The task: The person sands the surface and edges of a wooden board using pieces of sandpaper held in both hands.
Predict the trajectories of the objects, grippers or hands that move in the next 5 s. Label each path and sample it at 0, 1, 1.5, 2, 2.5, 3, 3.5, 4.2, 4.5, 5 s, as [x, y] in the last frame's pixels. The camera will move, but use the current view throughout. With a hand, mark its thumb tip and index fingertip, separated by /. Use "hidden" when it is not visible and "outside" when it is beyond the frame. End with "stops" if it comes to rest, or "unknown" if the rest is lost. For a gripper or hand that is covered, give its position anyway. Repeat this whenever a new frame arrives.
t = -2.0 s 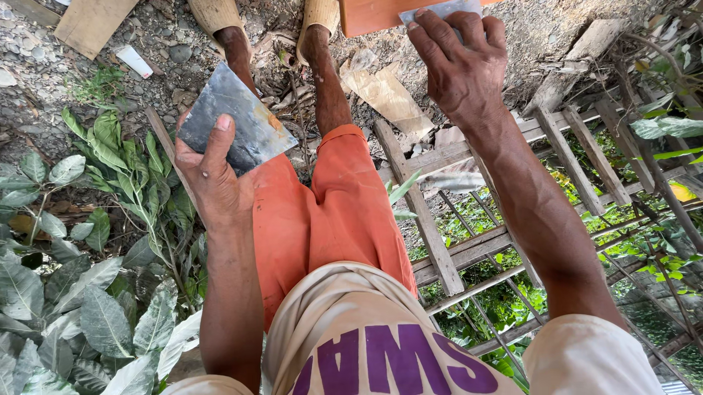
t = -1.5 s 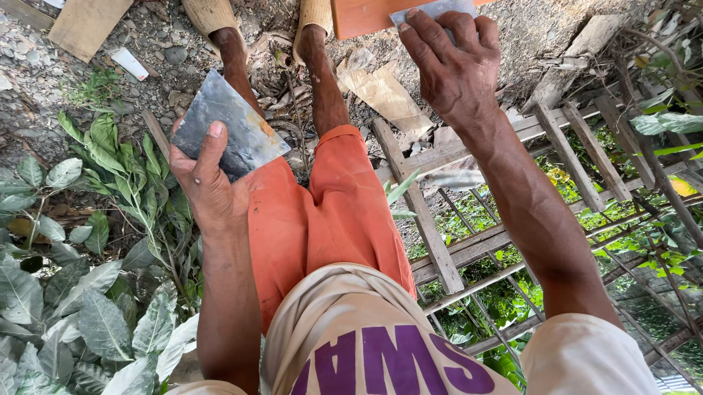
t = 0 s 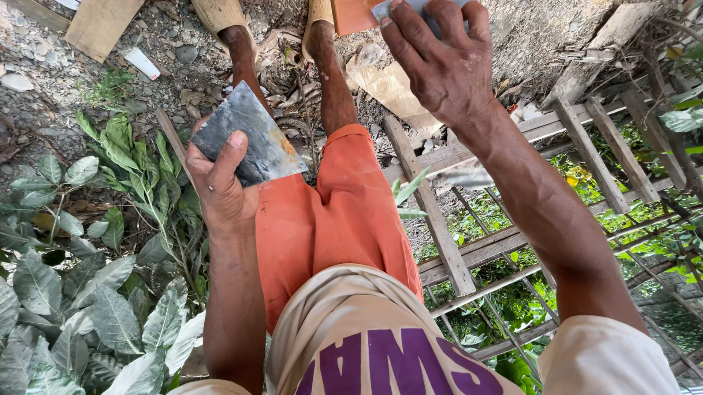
metal scraper with orange putty: [248, 137] [242, 139] [256, 133] [267, 131] [253, 135] [245, 140] [243, 151] [250, 157] [286, 110] [226, 66]
plain gray metal scraper: [415, 11] [417, 6] [401, 30] [384, 25] [382, 18] [368, 82] [351, 181] [475, 102] outside hidden
left hand: [237, 139]/[227, 115] [231, 140]/[222, 118] [244, 135]/[238, 113] [258, 131]/[253, 112] [242, 136]/[239, 123] [235, 143]/[236, 127] [230, 151]/[217, 117] [240, 158]/[230, 133] [273, 114]/[257, 86] [217, 59]/[202, 29]
right hand: [414, 49]/[397, 28] [416, 53]/[396, 31] [427, 53]/[402, 23] [408, 66]/[393, 28] [403, 61]/[389, 16] [382, 96]/[363, 67] [357, 181]/[356, 158] [456, 124]/[459, 106] outside outside

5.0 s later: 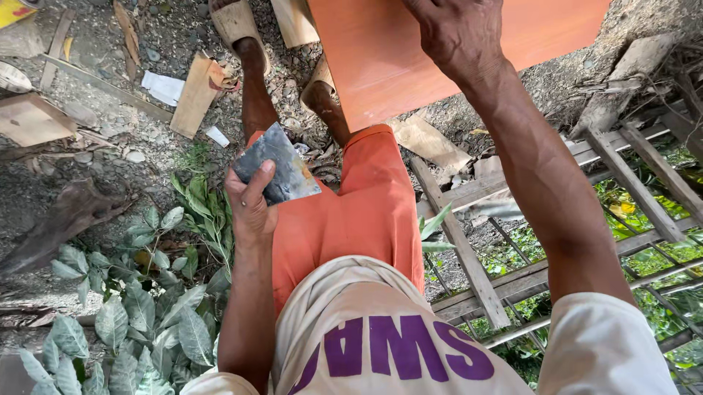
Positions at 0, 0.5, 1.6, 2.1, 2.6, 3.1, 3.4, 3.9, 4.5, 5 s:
metal scraper with orange putty: [276, 166] [280, 163] [280, 162] [279, 161] [270, 158] [245, 153] [224, 147] [197, 133] [78, 155] [99, 201]
plain gray metal scraper: hidden hidden hidden hidden outside outside outside [356, 56] [332, 199] [330, 245]
left hand: [270, 164]/[262, 145] [273, 162]/[268, 148] [274, 160]/[268, 145] [273, 160]/[266, 142] [262, 157]/[255, 143] [237, 151]/[230, 137] [213, 140]/[207, 128] [183, 128]/[179, 111] [48, 155]/[41, 101] [72, 203]/[70, 173]
right hand: [442, 6]/outside outside [440, 1]/outside outside [436, 3]/outside [408, 10]/outside [382, 16]/outside [361, 74]/[357, 53] [340, 191]/[339, 181] [339, 242]/[344, 235]

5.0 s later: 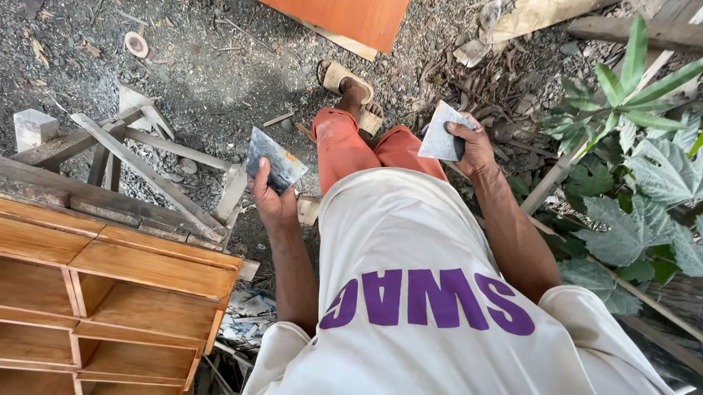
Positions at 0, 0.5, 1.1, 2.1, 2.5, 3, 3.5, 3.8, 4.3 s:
metal scraper with orange putty: [274, 161] [266, 175] [20, 99] outside outside hidden hidden hidden hidden
plain gray metal scraper: [445, 133] [421, 148] [202, 37] outside outside outside hidden hidden hidden
left hand: [262, 163]/[259, 155] [254, 170]/[250, 161] outside/[6, 84] outside outside unknown
right hand: [448, 124]/[452, 118] [426, 135]/[427, 125] [199, 31]/[201, 16] outside outside outside unknown

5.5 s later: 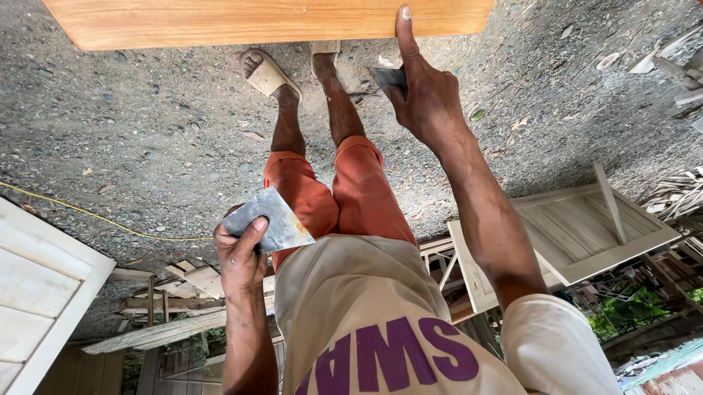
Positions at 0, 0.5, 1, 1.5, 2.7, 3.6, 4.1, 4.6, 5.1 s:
metal scraper with orange putty: [268, 222] [260, 188] [231, 108] [181, 65] [216, 135] [237, 43] outside outside outside
plain gray metal scraper: [390, 79] [428, 114] [442, 38] [439, 22] [435, 28] [395, 83] outside outside outside
left hand: [262, 224]/[255, 210] [253, 187]/[248, 176] [219, 108]/[206, 94] [166, 71]/[147, 54] [204, 135]/[196, 122] [229, 43]/[223, 23] outside outside outside
right hand: [388, 87]/[412, 16] [421, 109]/[437, 95] [442, 56]/[430, 46] [432, 53]/[417, 34] [424, 58]/[410, 40] [388, 118]/[366, 108] [430, 23]/[405, 1] outside outside

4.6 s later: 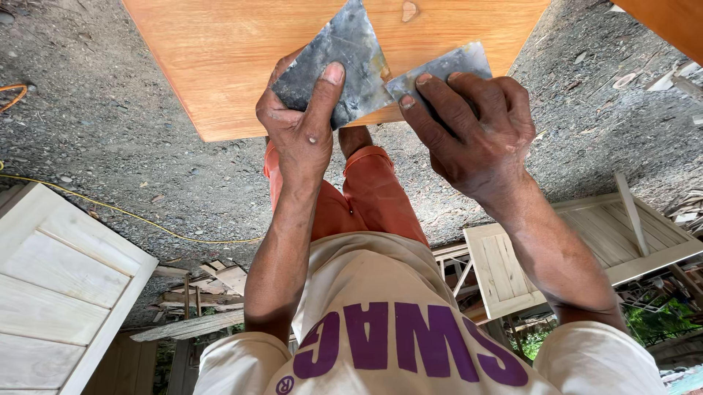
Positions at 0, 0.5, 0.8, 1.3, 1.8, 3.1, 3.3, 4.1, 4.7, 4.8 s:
metal scraper with orange putty: [334, 68] [302, 46] [225, 72] [230, 71] [235, 79] [144, 135] [138, 141] [156, 142] [140, 142] [142, 143]
plain gray metal scraper: [439, 76] [415, 85] [454, 57] [397, 25] outside outside outside outside outside outside
left hand: [333, 72]/[324, 52] [286, 52]/[275, 34] [203, 71]/[198, 54] [208, 72]/[201, 56] [217, 78]/[204, 56] [126, 134]/[116, 119] [114, 142]/[106, 129] [138, 143]/[134, 131] [123, 139]/[120, 129] [122, 142]/[119, 130]
right hand: [431, 107]/[413, 103] [407, 121]/[392, 103] [443, 90]/[424, 72] [385, 66]/[367, 40] outside outside outside outside outside outside

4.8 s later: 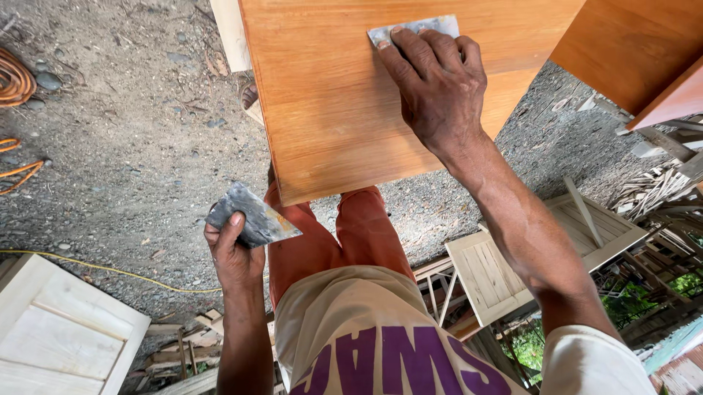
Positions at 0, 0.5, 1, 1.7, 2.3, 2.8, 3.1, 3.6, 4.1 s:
metal scraper with orange putty: [252, 216] [243, 217] [234, 227] [228, 228] [192, 266] [182, 272] [203, 270] [267, 262] [380, 250]
plain gray metal scraper: [414, 35] [399, 33] [385, 35] [385, 28] [378, 45] [266, 97] [320, 198] [380, 211] [464, 215]
left hand: [238, 217]/[234, 208] [230, 219]/[225, 209] [219, 226]/[213, 217] [213, 229]/[209, 219] [178, 270]/[169, 260] [165, 275]/[154, 264] [188, 272]/[180, 258] [253, 266]/[245, 254] [370, 253]/[364, 248]
right hand: [408, 64]/[388, 44] [393, 60]/[373, 42] [381, 64]/[359, 44] [377, 60]/[354, 39] [375, 54]/[372, 42] [288, 123]/[280, 101] [323, 194]/[319, 179] [388, 206]/[379, 191] [469, 215]/[461, 202]

